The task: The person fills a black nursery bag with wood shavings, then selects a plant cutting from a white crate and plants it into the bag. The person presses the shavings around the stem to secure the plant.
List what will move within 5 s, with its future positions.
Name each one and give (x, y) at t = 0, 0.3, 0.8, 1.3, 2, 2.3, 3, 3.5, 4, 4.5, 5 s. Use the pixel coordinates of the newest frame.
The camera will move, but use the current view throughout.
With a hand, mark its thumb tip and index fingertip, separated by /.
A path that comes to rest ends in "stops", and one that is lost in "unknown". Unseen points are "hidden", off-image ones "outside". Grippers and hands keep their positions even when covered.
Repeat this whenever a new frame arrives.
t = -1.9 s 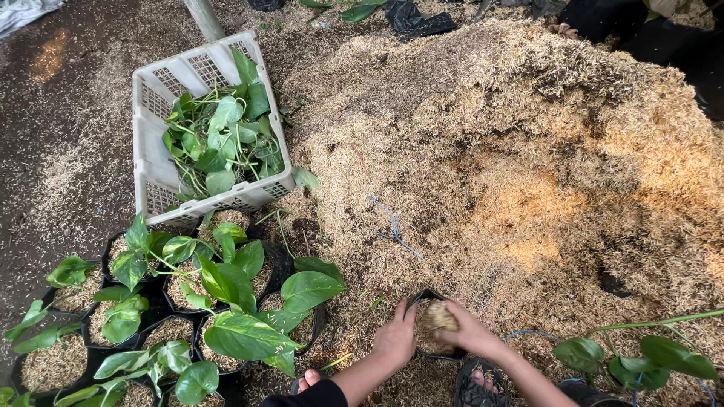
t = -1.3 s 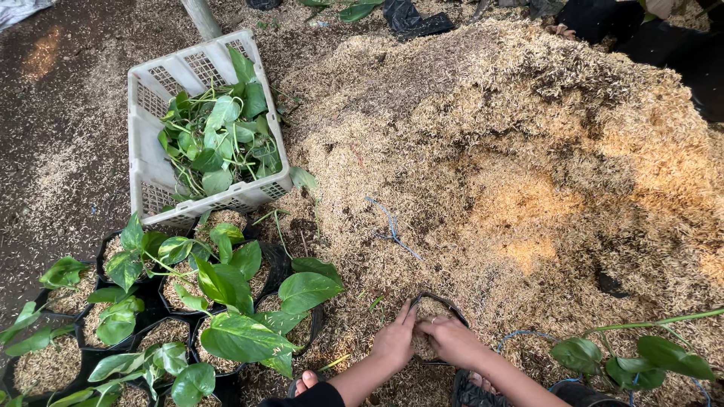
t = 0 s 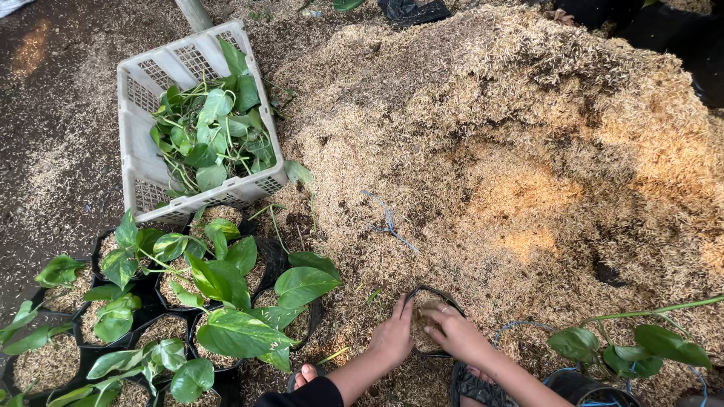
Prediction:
left hand: (401, 342)/(407, 297) (398, 339)/(406, 296) (397, 334)/(407, 294) (396, 336)/(400, 294) (395, 339)/(405, 314) (398, 337)/(405, 308) (396, 339)/(420, 308) (400, 340)/(417, 306) (403, 335)/(415, 300) (401, 329)/(424, 304) (375, 346)/(387, 312)
right hand: (426, 331)/(424, 314) (431, 325)/(428, 314) (435, 301)/(431, 297) (417, 311)/(417, 308) (476, 297)/(476, 287) (439, 334)/(436, 327) (443, 343)/(425, 315) (442, 343)/(431, 325) (436, 335)/(420, 310) (446, 363)/(418, 332) (694, 368)/outside

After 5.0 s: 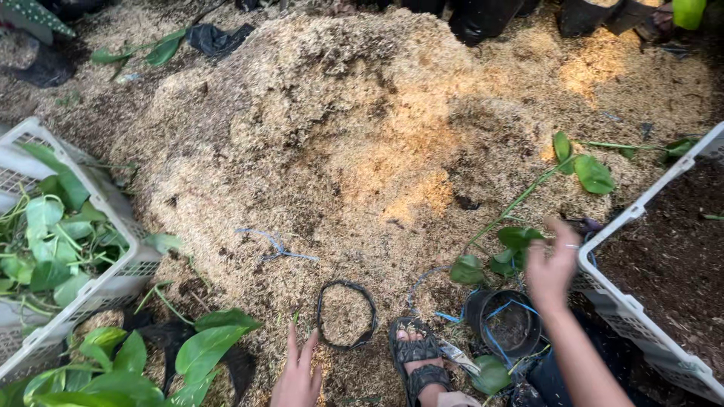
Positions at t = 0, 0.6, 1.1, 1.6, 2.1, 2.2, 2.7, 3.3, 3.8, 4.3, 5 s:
left hand: (314, 369)/(312, 332) (304, 395)/(298, 366) outside/(288, 389) outside outside outside outside (343, 363)/(354, 334) (341, 358)/(345, 333) (344, 352)/(351, 347) (339, 359)/(345, 346)
right hand: (536, 245)/(547, 225) (601, 232)/(602, 238) (584, 234)/(580, 236) (461, 245)/(452, 243) (355, 288)/(348, 288) (358, 298)/(351, 293) (362, 311)/(339, 302) (371, 319)/(348, 316) (398, 287)/(381, 280) (369, 325)/(349, 308) (365, 303)/(361, 293)

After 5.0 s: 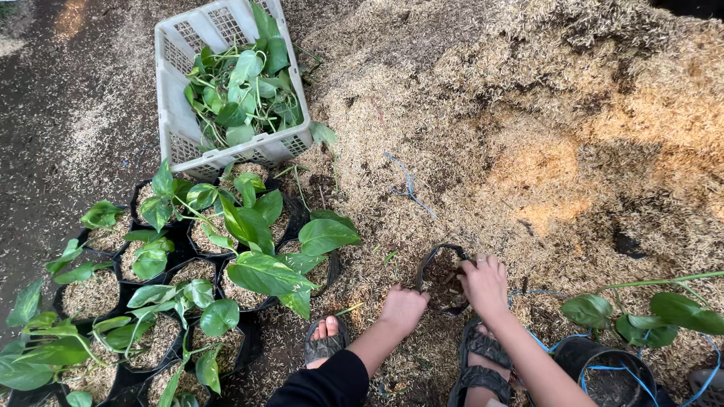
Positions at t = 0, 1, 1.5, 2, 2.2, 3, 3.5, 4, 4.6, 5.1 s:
black nursery bag: (446, 278) (447, 274) (443, 270) (442, 271) (443, 271) (429, 268) stops
thin-stemmed plant cutting: hidden hidden hidden hidden hidden hidden hidden (234, 122) (227, 91) (214, 61)
left hand: (409, 309)/(419, 302) (414, 304)/(419, 302) (413, 304)/(418, 303) (409, 306)/(416, 304) (409, 308)/(417, 304) (343, 246)/(346, 244) (289, 195)/(288, 178) (243, 133)/(242, 128) (244, 105)/(235, 104) (229, 77)/(223, 70)
right hand: (462, 278)/(463, 267) (445, 306)/(434, 280) (454, 292)/(442, 265) (444, 314)/(429, 277) (451, 300)/(442, 274) (448, 242)/(426, 232) (392, 234)/(374, 232) (382, 222)/(376, 224) (410, 228)/(405, 231) (406, 231)/(401, 234)

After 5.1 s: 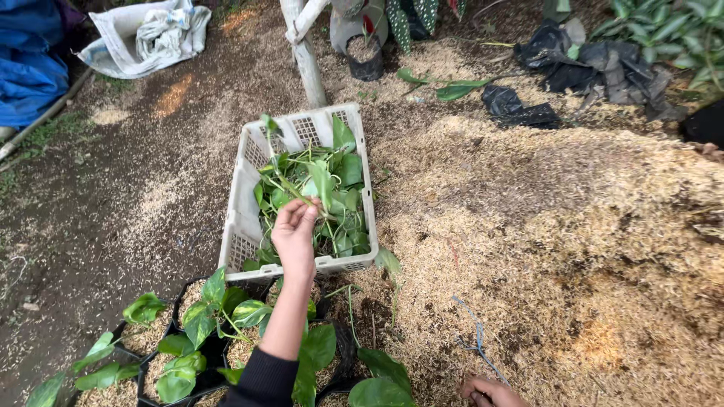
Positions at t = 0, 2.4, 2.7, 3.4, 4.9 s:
thin-stemmed plant cutting: (303, 192) hidden hidden (492, 393) outside
thick-stemmed plant cutting: hidden (342, 187) (341, 174) outside outside
right hand: (471, 392)/(464, 394) (334, 198)/(333, 198) (344, 177)/(335, 179) outside outside

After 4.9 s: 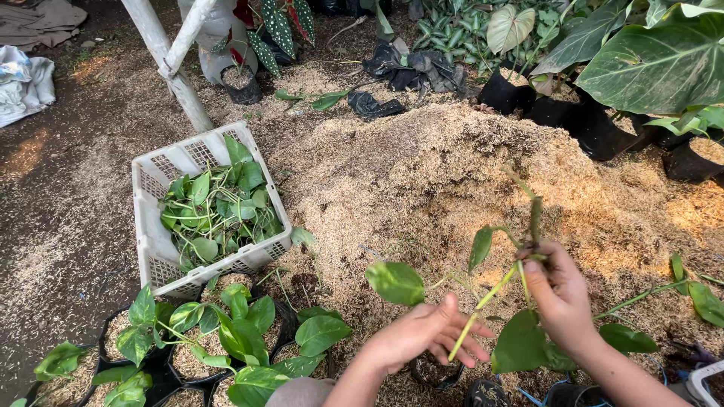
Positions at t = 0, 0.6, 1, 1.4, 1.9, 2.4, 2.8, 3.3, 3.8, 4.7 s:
thin-stemmed plant cutting: (481, 305) (372, 259) (416, 263) (422, 278) (363, 248) (216, 199) hidden hidden hidden hidden
thick-stemmed plant cutting: (532, 240) (554, 236) (475, 268) (457, 274) (372, 226) (221, 199) hidden hidden hidden hidden
leafy pothos cutting: hidden hidden hidden hidden hidden hidden hidden hidden (266, 196) (215, 188)
left hand: (454, 300)/(477, 330) (379, 259)/(397, 254) (441, 281)/(450, 271) (446, 287)/(455, 270) (398, 252)/(368, 233) (302, 322)/(268, 310) (294, 328)/(293, 319) (298, 318)/(301, 309) (295, 315)/(298, 308) (309, 312)/(311, 306)
right hand: (525, 265)/(521, 254) (554, 247)/(548, 238) (479, 295)/(470, 284) (468, 302)/(476, 282) (385, 239)/(377, 230) (227, 194)/(227, 185) (273, 231)/(283, 215) (205, 250)/(199, 227) (254, 215)/(253, 194) (196, 184)/(203, 171)

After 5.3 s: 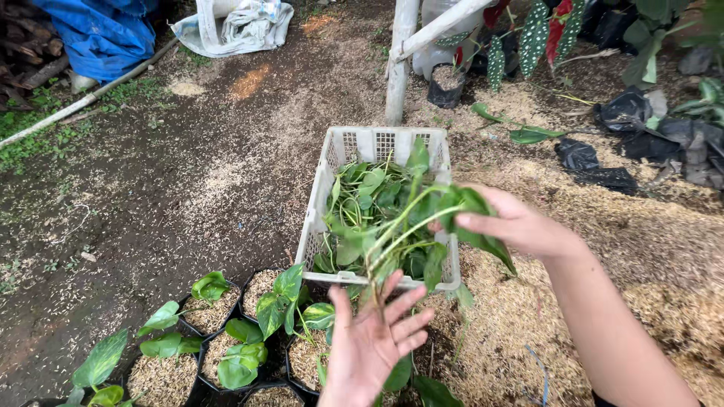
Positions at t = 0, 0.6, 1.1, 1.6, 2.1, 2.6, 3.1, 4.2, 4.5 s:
leafy pothos cutting: (416, 230) (337, 205) (328, 149) (488, 219) (718, 362) outside outside outside outside
left hand: (341, 294)/(394, 279) (335, 220)/(343, 221) (357, 203)/(356, 199) (470, 290)/(473, 292) outside/(711, 392) outside outside outside outside
right hand: (454, 214)/(436, 203) (442, 224)/(439, 200) (441, 250)/(435, 243) (476, 219)/(463, 212) outside outside outside outside outside

